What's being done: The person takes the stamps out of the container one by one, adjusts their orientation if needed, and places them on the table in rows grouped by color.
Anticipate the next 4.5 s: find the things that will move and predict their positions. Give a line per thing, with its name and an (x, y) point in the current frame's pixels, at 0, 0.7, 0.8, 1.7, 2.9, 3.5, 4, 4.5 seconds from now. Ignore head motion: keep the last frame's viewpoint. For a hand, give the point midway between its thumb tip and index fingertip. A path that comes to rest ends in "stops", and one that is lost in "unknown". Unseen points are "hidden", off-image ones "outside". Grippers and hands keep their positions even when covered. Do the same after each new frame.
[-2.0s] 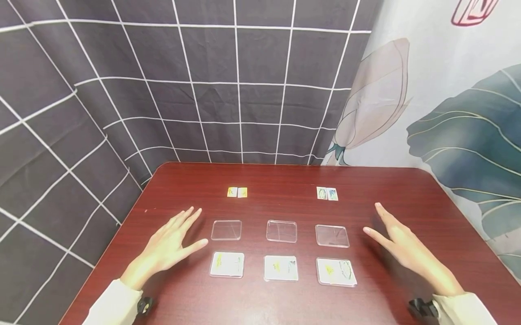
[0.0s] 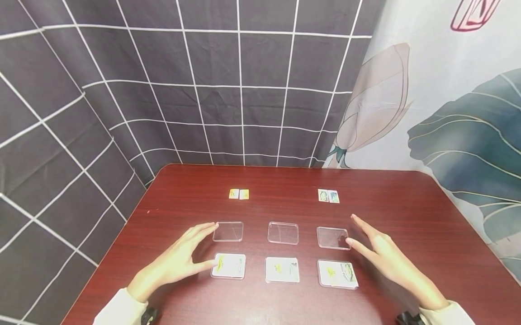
left hand: (219, 246) (221, 252) (222, 253) (226, 262) (224, 269) stops
right hand: (353, 228) (343, 230) (341, 230) (336, 229) (330, 229) (325, 232) (319, 232) (311, 231)

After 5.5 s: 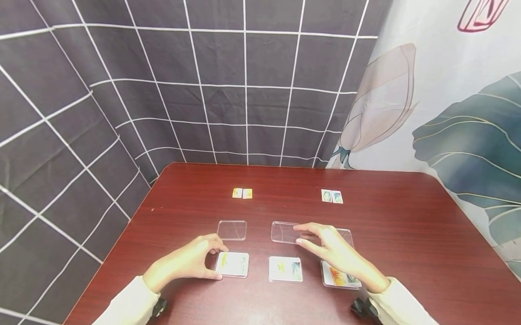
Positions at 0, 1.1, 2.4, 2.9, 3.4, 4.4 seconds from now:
right hand: (299, 238) (278, 245) (266, 243) (259, 243) (253, 247) (246, 251)

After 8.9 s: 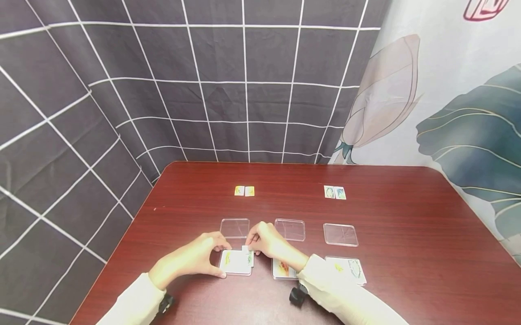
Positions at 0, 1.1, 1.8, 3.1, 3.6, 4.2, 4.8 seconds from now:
white stamp with green design: (247, 256) (249, 253) (250, 250) (255, 242) (260, 239) (264, 236) (269, 233)
right hand: (251, 249) (252, 245) (254, 243) (261, 235) (264, 232) (269, 229) (274, 226)

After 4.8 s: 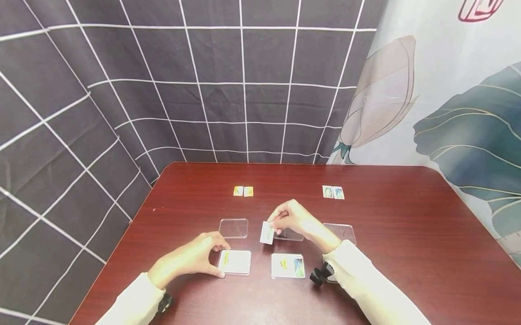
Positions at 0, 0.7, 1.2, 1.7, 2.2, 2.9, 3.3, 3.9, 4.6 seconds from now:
white stamp with green design: (267, 233) (278, 230) (288, 228) (299, 227) (308, 224) (319, 222) (324, 222) (331, 219) (341, 216)
right hand: (272, 225) (284, 223) (295, 221) (306, 220) (315, 218) (327, 217) (333, 216) (339, 213) (349, 210)

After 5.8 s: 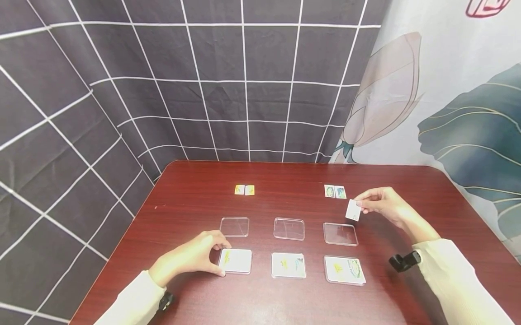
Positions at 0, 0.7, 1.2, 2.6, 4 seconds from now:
white stamp with green design: (353, 210) (357, 208) (360, 207) (366, 204) (364, 199)
right hand: (361, 205) (364, 203) (369, 201) (372, 199) (371, 193)

